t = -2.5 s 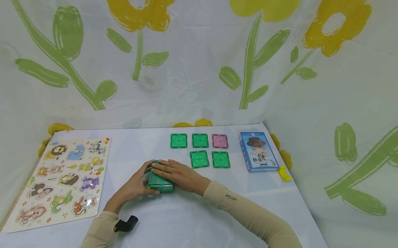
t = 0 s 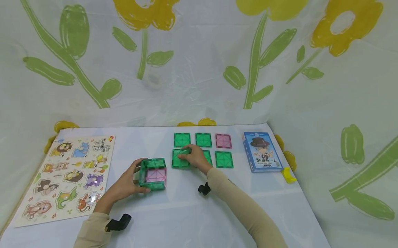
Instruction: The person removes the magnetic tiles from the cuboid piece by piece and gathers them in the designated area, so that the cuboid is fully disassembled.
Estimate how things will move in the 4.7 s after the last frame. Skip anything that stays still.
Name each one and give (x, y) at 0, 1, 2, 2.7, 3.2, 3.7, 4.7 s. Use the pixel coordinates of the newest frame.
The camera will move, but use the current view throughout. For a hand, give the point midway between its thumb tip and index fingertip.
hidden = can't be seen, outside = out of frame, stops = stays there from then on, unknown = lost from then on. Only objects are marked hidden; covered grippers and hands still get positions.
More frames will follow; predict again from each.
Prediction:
left hand: (146, 175) (146, 175) (142, 167) stops
right hand: (178, 152) (178, 154) (178, 155) (160, 155) (152, 164) (153, 164) (155, 160)

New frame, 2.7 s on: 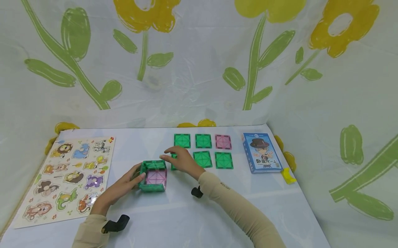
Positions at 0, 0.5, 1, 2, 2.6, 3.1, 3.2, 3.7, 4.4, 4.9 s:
green square magnetic tile: (155, 165) (154, 166) (155, 165) (156, 163) (157, 162) (164, 154) (169, 154) (199, 168) (224, 178) (226, 182)
right hand: (160, 156) (152, 164) (153, 164) (155, 161) (157, 158) (167, 150) (171, 149) (199, 158) (226, 168) (229, 173)

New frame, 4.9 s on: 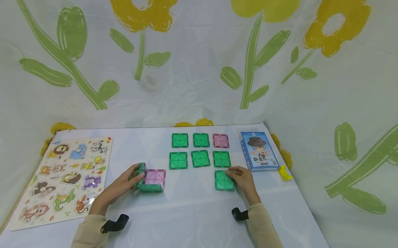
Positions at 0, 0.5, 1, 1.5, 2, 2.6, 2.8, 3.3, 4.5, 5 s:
right hand: (226, 171) (227, 172) (228, 172) (229, 172) (222, 169) (192, 167) (182, 169) (161, 179) (146, 191) (146, 191)

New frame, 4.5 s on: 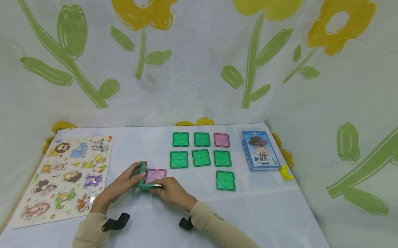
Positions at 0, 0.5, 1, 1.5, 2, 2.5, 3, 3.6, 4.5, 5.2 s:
green square magnetic tile: (150, 187) (151, 186) (150, 188) (151, 191) (160, 191) (186, 182) (202, 175) (205, 179) (203, 183) (203, 183)
green square magnetic tile: (142, 173) (142, 173) (142, 173) (142, 173) (142, 175) (142, 175) (141, 175) (136, 176) (136, 178) (148, 185)
pink square magnetic tile: (156, 176) (156, 176) (156, 176) (156, 176) (156, 176) (156, 176) (156, 176) (156, 176) (156, 179) (169, 186)
right hand: (147, 190) (147, 190) (147, 192) (146, 194) (156, 193) (182, 179) (199, 174) (204, 182) (197, 191) (170, 190)

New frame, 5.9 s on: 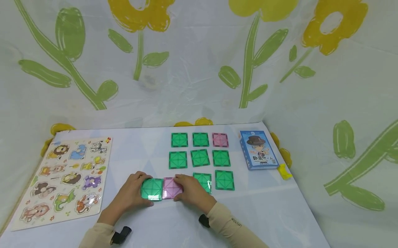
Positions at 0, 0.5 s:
green square magnetic tile: (152, 189) (155, 204)
left hand: (151, 192) (154, 207)

